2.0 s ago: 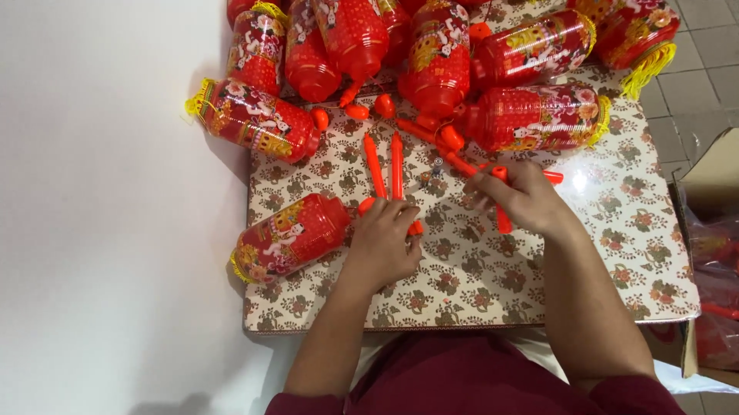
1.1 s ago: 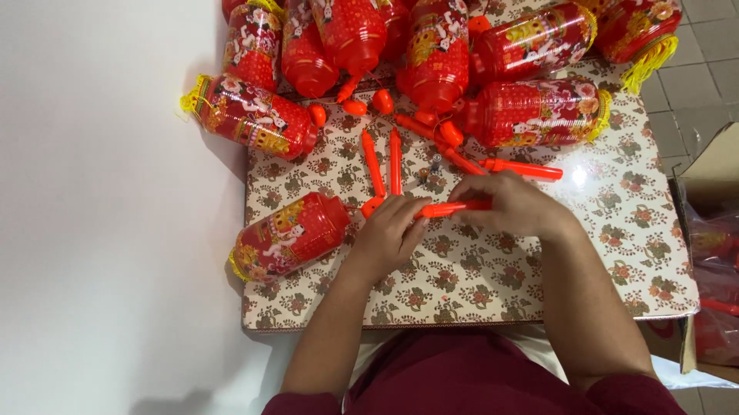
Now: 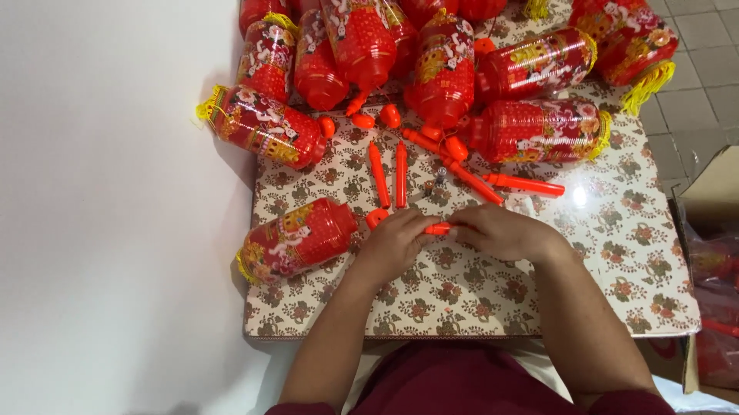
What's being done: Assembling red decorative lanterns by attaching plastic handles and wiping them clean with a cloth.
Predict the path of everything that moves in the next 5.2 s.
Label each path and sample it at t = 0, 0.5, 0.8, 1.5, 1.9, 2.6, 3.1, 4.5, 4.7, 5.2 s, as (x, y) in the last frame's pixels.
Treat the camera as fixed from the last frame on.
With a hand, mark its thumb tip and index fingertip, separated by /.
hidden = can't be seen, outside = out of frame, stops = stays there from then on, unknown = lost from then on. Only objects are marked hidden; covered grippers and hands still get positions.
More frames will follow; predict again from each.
red plastic lantern handle: (457, 229) (455, 227) (457, 228) (453, 227) (454, 231) (458, 229) (459, 230) (443, 204) (448, 211) (445, 215)
small white cloth: (522, 206) (522, 206) (522, 206) (522, 206) (522, 206) (522, 206) (522, 206) (511, 189) (479, 181) (429, 201)
left hand: (432, 235)/(440, 221) (432, 237)/(429, 223) (436, 239)/(431, 227) (436, 234)/(430, 224) (437, 239)/(433, 229) (436, 241)/(432, 233) (437, 243)/(432, 234) (426, 226)/(418, 214) (428, 224)/(424, 213) (423, 221)/(423, 218)
right hand: (450, 234)/(444, 232) (454, 240)/(450, 224) (451, 241)/(449, 229) (442, 229)/(439, 225) (446, 227)/(450, 241) (447, 237)/(445, 233) (455, 240)/(443, 232) (513, 193)/(522, 186) (478, 190)/(477, 181) (442, 214)/(433, 208)

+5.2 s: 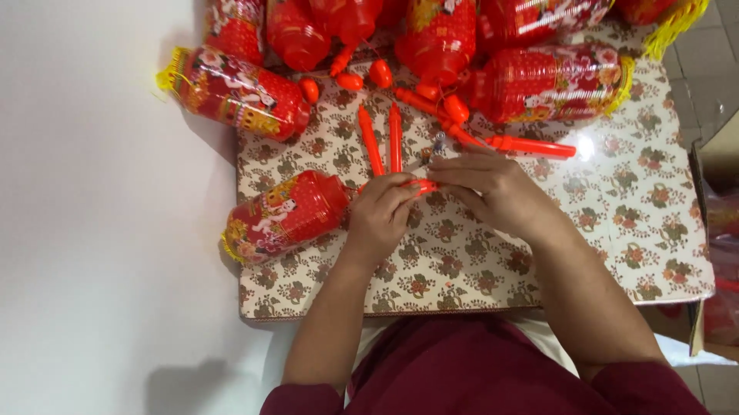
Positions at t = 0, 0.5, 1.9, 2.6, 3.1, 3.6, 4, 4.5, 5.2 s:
red plastic lantern handle: (443, 186) (449, 187) (440, 183) (437, 175) (437, 176) (440, 177) (430, 172) (435, 168) (438, 168)
red lantern with yellow tassel: (285, 217) (285, 217) (285, 217) (285, 217) (285, 217) (285, 217) (285, 217) (290, 234) (289, 231)
small white cloth: (425, 172) (437, 175) (437, 178) (416, 178) (436, 172) (461, 168) (470, 139) (450, 155) (439, 179)
left hand: (420, 193)/(420, 190) (417, 194)/(421, 194) (422, 197)/(412, 186) (417, 189)/(405, 182) (420, 191)/(408, 178) (416, 192)/(407, 181) (421, 194)/(407, 184) (430, 205)/(423, 165) (426, 211)/(429, 169)
right hand: (440, 186)/(430, 179) (442, 189)/(433, 176) (447, 192)/(430, 177) (444, 196)/(415, 182) (440, 191)/(434, 177) (459, 175)/(458, 169) (464, 153)/(466, 146) (442, 169)/(442, 164) (433, 194)/(430, 192)

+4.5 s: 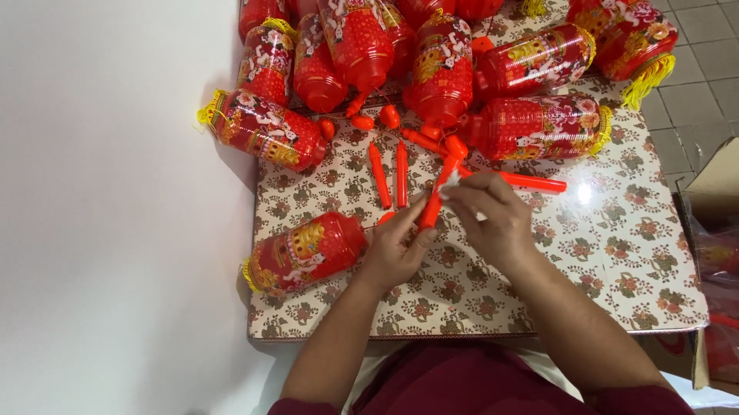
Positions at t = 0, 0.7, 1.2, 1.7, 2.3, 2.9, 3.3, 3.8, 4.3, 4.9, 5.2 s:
red plastic lantern handle: (438, 196) (440, 196) (442, 197) (443, 197) (437, 184) (440, 206) (443, 199) (446, 197) (447, 208) (419, 201) (407, 207)
red lantern with yellow tassel: (305, 252) (307, 244) (307, 244) (307, 244) (307, 244) (307, 244) (307, 244) (307, 244) (302, 232) (298, 233) (297, 221)
small white cloth: (450, 184) (441, 205) (445, 203) (446, 198) (439, 200) (457, 184) (475, 167) (476, 160) (463, 177) (425, 218) (430, 214)
left hand: (433, 229)/(427, 193) (429, 234)/(432, 197) (430, 235)/(434, 202) (430, 232)/(434, 200) (425, 229)/(421, 196) (433, 235)/(429, 205) (425, 229)/(429, 203) (425, 224)/(433, 200) (407, 220)/(429, 205) (408, 214)/(402, 203) (406, 208)/(411, 215)
right hand: (444, 197)/(443, 192) (436, 219)/(433, 217) (436, 220)/(433, 217) (438, 213)/(438, 209) (437, 204)/(436, 199) (459, 188)/(458, 184) (467, 181)/(464, 177) (477, 173)/(475, 170) (471, 186)/(460, 180) (441, 216)/(433, 199) (426, 229)/(423, 209)

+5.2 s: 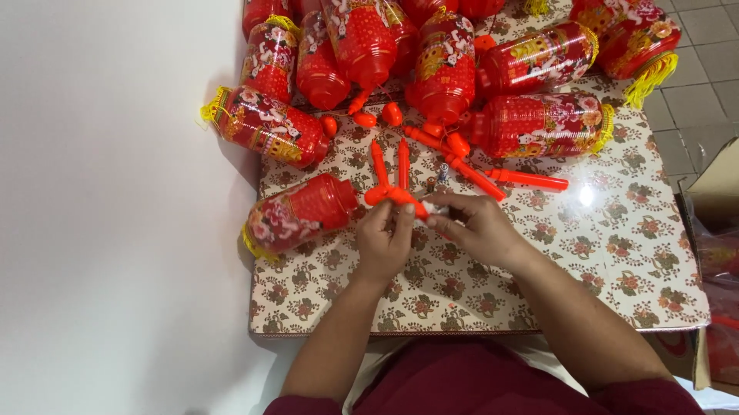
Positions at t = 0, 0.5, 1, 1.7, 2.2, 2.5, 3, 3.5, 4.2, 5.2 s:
red plastic lantern handle: (409, 203) (424, 221) (432, 231) (412, 242) stops
red lantern with yellow tassel: (299, 216) (298, 195) (299, 209) stops
small white cloth: (432, 210) (434, 210) (423, 210) (413, 215) (410, 222) (406, 226) (411, 223) stops
left hand: (408, 204)/(413, 211) (406, 205)/(411, 195) (407, 195)/(426, 213) (400, 203)/(414, 195) (399, 201)/(413, 195) (392, 199)/(411, 193) (395, 196)/(422, 196) (389, 198)/(416, 191) (394, 199)/(420, 195) (395, 197)/(422, 200)
right hand: (428, 225)/(425, 205) (439, 221)/(431, 203) (430, 215)/(423, 212) (419, 223)/(413, 211) (415, 235)/(408, 229) (413, 234)/(407, 225) (415, 236)/(407, 226) (419, 232)/(411, 224) stops

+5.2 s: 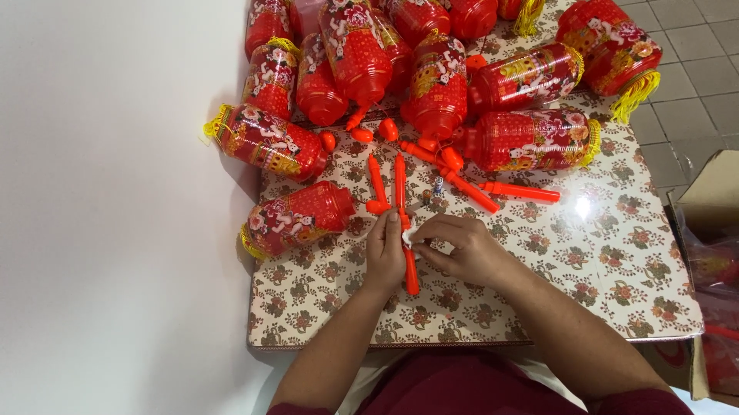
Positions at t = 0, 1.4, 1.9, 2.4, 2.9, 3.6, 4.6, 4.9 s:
red plastic lantern handle: (410, 256) (424, 227) (425, 228) (426, 225) (428, 226) (436, 242) (422, 230) (422, 224)
small white cloth: (409, 236) (427, 220) (425, 240) (437, 231) (425, 235) (430, 246) (429, 215) (432, 211)
left hand: (391, 209)/(417, 212) (405, 216)/(417, 206) (401, 216)/(418, 209) (399, 219)/(419, 211) (400, 224)/(417, 219) (403, 225)/(424, 224) (381, 215)/(399, 210) (395, 213)/(403, 205)
right hand: (415, 244)/(409, 239) (426, 245)/(426, 219) (425, 262)/(418, 222) (430, 238)/(423, 236) (432, 231)/(423, 236) (428, 232)/(416, 254) (434, 215)/(430, 213) (438, 217)/(432, 209)

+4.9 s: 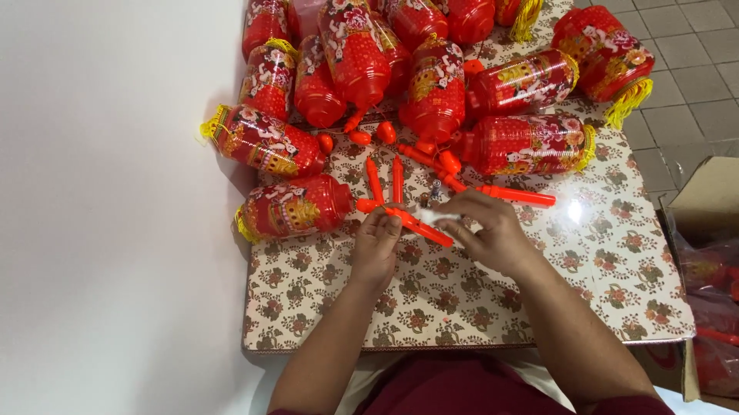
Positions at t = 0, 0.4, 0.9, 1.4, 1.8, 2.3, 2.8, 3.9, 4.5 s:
small white cloth: (433, 216) (425, 236) (428, 223) (427, 227) (428, 242) (427, 224) (424, 212) (425, 216) (422, 218)
left hand: (395, 217)/(403, 209) (407, 219)/(406, 211) (405, 219)/(405, 210) (404, 218)/(404, 211) (402, 218)/(401, 211) (416, 224)/(409, 213) (414, 222)/(405, 216) (403, 219)/(399, 218) (410, 220)/(400, 226)
right hand: (438, 222)/(432, 213) (429, 242)/(422, 234) (432, 228)/(425, 215) (428, 236)/(427, 226) (438, 250)/(424, 244) (436, 222)/(433, 212) (418, 232)/(419, 212) (425, 226)/(424, 215) (422, 231)/(419, 223)

